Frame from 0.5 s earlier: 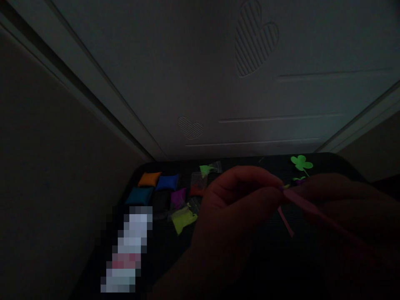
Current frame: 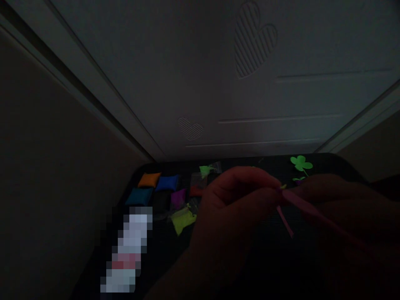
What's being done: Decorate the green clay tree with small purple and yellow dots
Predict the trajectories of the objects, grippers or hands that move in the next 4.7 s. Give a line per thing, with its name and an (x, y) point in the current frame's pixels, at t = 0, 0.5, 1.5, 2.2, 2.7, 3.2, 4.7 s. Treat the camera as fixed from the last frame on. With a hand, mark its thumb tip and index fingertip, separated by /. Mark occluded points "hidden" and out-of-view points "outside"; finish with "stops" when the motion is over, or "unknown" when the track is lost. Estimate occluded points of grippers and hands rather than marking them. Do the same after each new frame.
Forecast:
small purple and yellow clay dot: (283, 187) (230, 153) (241, 158) (267, 171) (271, 172) (267, 169) (264, 173)
left hand: (280, 192)/(274, 187) (226, 159)/(228, 156) (240, 164)/(233, 156) (265, 180)/(254, 162) (260, 188)/(270, 168) (262, 177)/(253, 160) (260, 173)/(251, 163)

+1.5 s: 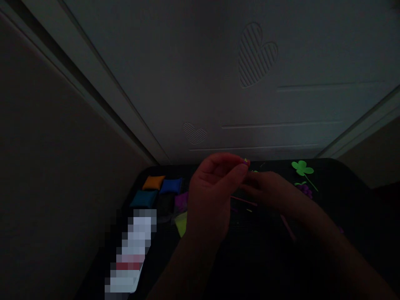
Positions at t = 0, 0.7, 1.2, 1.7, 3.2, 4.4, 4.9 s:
small purple and yellow clay dot: (246, 162) (270, 174) (274, 175) (271, 173) (267, 176) hidden hidden
left hand: (245, 168)/(238, 160) (268, 182)/(258, 166) (264, 190)/(273, 172) (266, 179)/(257, 164) (263, 176)/(255, 167) (259, 186)/(248, 170) (257, 180)/(249, 169)
right hand: (242, 188)/(243, 187) (276, 185)/(276, 181) (275, 184)/(276, 178) (274, 183)/(274, 178) (268, 189)/(267, 182) unknown

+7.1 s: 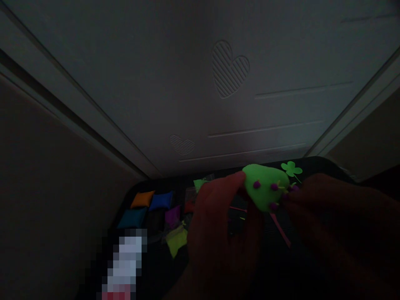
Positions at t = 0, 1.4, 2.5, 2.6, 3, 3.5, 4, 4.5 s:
green clay tree with dots: (265, 188) (247, 177) (239, 191) stops
left hand: (254, 205)/(248, 175) (247, 195)/(219, 165) (223, 202)/(220, 172) (226, 206)/(223, 175) (222, 205)/(222, 176) (226, 202)/(224, 176) stops
right hand: (298, 222)/(290, 199) (252, 183)/(243, 174) (240, 194)/(234, 179) (242, 195)/(236, 178) (243, 195)/(240, 187) stops

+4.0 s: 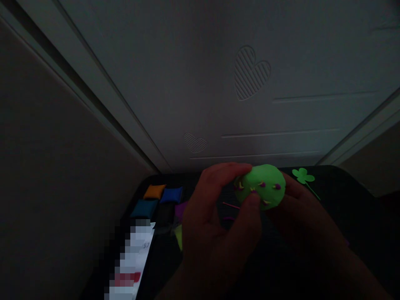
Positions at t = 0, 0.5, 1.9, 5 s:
green clay tree with dots: (261, 187) (261, 189) (275, 181) (270, 195)
left hand: (248, 196)/(251, 171) (249, 196)/(252, 172) (244, 192)/(249, 184) (253, 201)/(253, 172)
right hand: (262, 193)/(259, 185) (263, 195)/(259, 186) (269, 192)/(275, 175) (269, 197)/(264, 198)

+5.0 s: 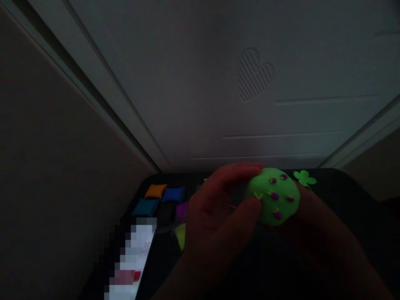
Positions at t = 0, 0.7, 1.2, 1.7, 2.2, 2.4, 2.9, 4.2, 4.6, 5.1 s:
green clay tree with dots: (273, 196) (272, 195) (271, 190) (270, 192) (256, 159) (257, 159) (277, 169) (242, 186) stops
left hand: (256, 201)/(256, 173) (253, 196)/(257, 167) (268, 216)/(249, 165) unknown
right hand: (272, 198)/(267, 199) (271, 200)/(265, 196) (278, 193)/(266, 181) (271, 194)/(270, 187) (263, 163)/(257, 161) (262, 164)/(254, 161) (276, 174)/(268, 159) (245, 191)/(244, 190) (246, 192)/(245, 191) (249, 192)/(248, 190)

